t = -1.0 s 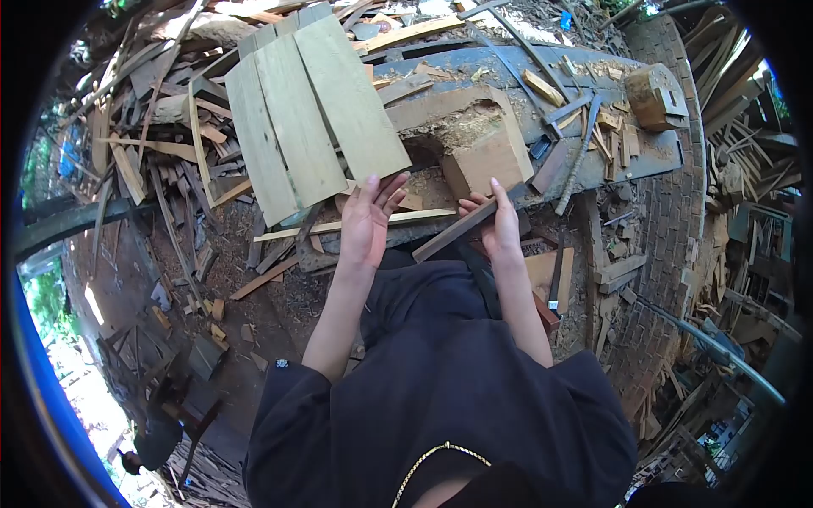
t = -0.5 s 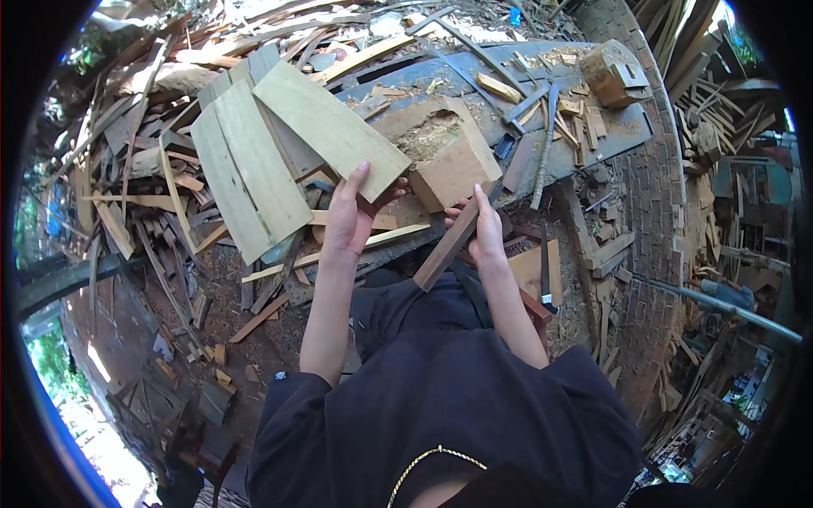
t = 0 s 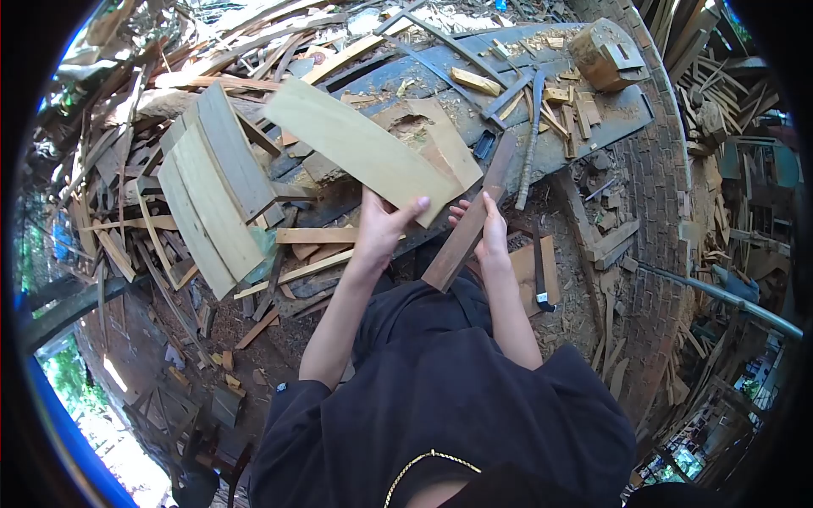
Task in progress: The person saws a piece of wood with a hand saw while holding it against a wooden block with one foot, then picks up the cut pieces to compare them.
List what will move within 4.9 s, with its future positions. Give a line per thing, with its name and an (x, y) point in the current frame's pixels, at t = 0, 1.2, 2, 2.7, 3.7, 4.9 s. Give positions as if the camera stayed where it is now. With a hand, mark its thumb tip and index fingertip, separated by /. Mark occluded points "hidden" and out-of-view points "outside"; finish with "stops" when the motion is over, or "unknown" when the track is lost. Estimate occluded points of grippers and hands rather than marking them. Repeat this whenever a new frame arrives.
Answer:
pale yellow wooden plank: (362, 146) (393, 165) (398, 168) (383, 198) (355, 222) (363, 197)
dark brown wood strip: (462, 239) (416, 144) (383, 163) stops
dark brown wood strip: (500, 159) (500, 159) (499, 161) (488, 125) (411, 137) (444, 171)
left hand: (427, 196)/(400, 167) (417, 182)/(416, 180) (411, 197)/(404, 194) (404, 240)/(397, 226) (383, 254)/(380, 241) (378, 223)/(374, 217)
right hand: (484, 192)/(468, 199) (404, 148)/(417, 127) (485, 164)/(513, 166) (476, 135)/(490, 126) (382, 167)/(391, 141) (440, 175)/(451, 158)

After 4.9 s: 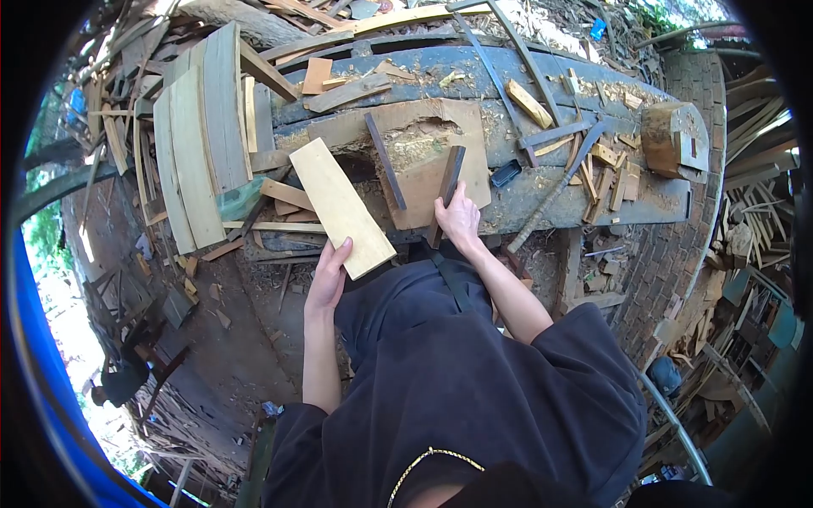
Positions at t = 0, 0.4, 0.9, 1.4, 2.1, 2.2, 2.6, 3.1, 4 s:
pale yellow wooden plank: (340, 207) (335, 181) (342, 191) (336, 195) (325, 194) (323, 194) (324, 194) (316, 210) (340, 202)
dark brown wood strip: (385, 161) (385, 161) (385, 161) (385, 161) (385, 161) (385, 161) (385, 161) (386, 157) (408, 184)
dark brown wood strip: (446, 194) (446, 208) (431, 219) (418, 227) (432, 217) (436, 209) (435, 206) (441, 191) (441, 191)
left hand: (347, 238)/(350, 223) (348, 221)/(350, 206) (344, 231)/(349, 212) (338, 237)/(344, 214) (330, 235)/(336, 212) (329, 234)/(336, 212) (332, 234)/(338, 213) (330, 255)/(332, 233) (350, 252)/(350, 228)
right hand: (439, 197)/(460, 183) (436, 209)/(470, 200) (422, 216)/(459, 211) (407, 219)/(450, 218) (427, 212)/(443, 209) (436, 206)/(452, 200) (435, 188)/(464, 180) (377, 165)/(397, 156) (401, 183)/(416, 181)

